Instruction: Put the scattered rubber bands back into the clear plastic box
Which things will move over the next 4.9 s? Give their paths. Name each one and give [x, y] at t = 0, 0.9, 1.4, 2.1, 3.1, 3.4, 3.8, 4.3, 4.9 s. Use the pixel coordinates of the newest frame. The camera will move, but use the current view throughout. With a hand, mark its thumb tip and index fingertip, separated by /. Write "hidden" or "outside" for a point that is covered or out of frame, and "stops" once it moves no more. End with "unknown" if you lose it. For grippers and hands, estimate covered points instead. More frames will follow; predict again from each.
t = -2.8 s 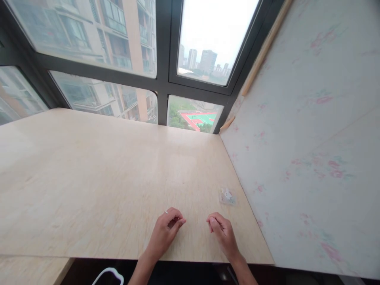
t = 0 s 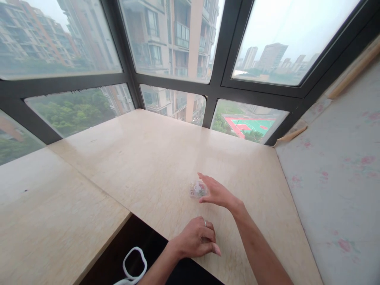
clear plastic box: [199, 191] [200, 188] [194, 191] [192, 196] [194, 198] [194, 199] [194, 201] [194, 200] [177, 192]
clear box lid with white label: [199, 188] [199, 185] [194, 188] [193, 192] [195, 195] [195, 195] [197, 193] [216, 182] [214, 184]
bunch of colorful rubber bands: [199, 192] [200, 189] [194, 192] [192, 196] [194, 199] [194, 199] [194, 201] [194, 200] [178, 193]
left hand: [224, 252]/[211, 252] [192, 200]/[187, 201] [196, 196]/[189, 182] [195, 204]/[190, 185] [197, 207]/[192, 187] [197, 207]/[193, 188] [195, 209]/[192, 188] [196, 210]/[190, 184] [175, 193]/[173, 178]
right hand: [199, 202]/[196, 173] [205, 194]/[204, 171] [200, 199]/[194, 186] [199, 203]/[197, 203] [201, 206]/[199, 203] [201, 205]/[199, 203] [203, 203]/[197, 195] [217, 189]/[214, 175] [217, 190]/[213, 183]

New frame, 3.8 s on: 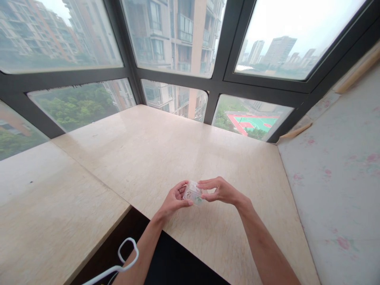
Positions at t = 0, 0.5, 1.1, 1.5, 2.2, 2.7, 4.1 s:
clear plastic box: [192, 196] [192, 195] [175, 187] [144, 167] [137, 159] [194, 188] [263, 227]
clear box lid with white label: [195, 188] [215, 178] [213, 180] [213, 180] [212, 180] [219, 176] [294, 213]
bunch of colorful rubber bands: [192, 196] [192, 195] [177, 188] [145, 169] [146, 164] stops
left hand: [193, 204]/[191, 183] [194, 205]/[189, 180] [173, 188]/[172, 173] [142, 161]/[145, 161] [141, 149]/[141, 150] [194, 195]/[192, 176] [260, 239]/[267, 213]
right hand: [201, 198]/[196, 191] [216, 185]/[214, 171] [216, 186]/[212, 179] [215, 186]/[212, 180] [215, 187]/[212, 178] [221, 181]/[220, 170] [293, 224]/[283, 208]

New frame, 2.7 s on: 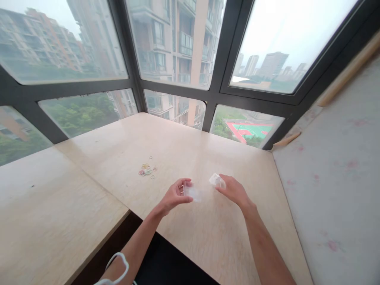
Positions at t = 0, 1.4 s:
clear plastic box: [192, 192] [259, 232]
clear box lid with white label: [217, 181] [287, 217]
left hand: [192, 198]/[190, 181] [257, 245]/[262, 218]
right hand: [218, 186]/[217, 176] [285, 227]/[276, 212]

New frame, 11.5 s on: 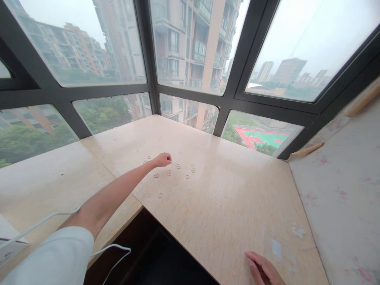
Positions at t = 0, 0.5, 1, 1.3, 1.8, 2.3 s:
left hand: [170, 162]/[170, 163] [192, 169]/[193, 167] [180, 166]/[181, 166] [178, 172]/[176, 170] [243, 220]/[240, 224] [243, 240]/[241, 245]

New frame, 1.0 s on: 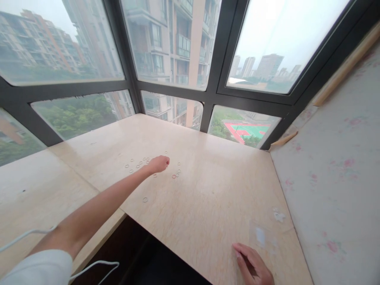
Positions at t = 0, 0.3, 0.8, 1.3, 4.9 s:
left hand: [166, 167]/[167, 167] [163, 174]/[161, 172] [229, 214]/[227, 218] [229, 234]/[228, 239] [140, 177]/[144, 178]

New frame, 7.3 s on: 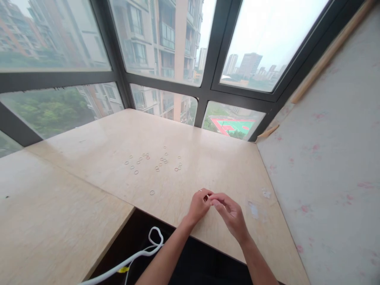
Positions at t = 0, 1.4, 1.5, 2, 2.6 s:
red rubber band: [176, 169] [227, 180] [242, 185] [258, 202] hidden
right hand: [216, 201]/[211, 200] [229, 182]/[230, 181] [245, 186]/[246, 186] [259, 201]/[258, 203] [241, 215]/[239, 216]

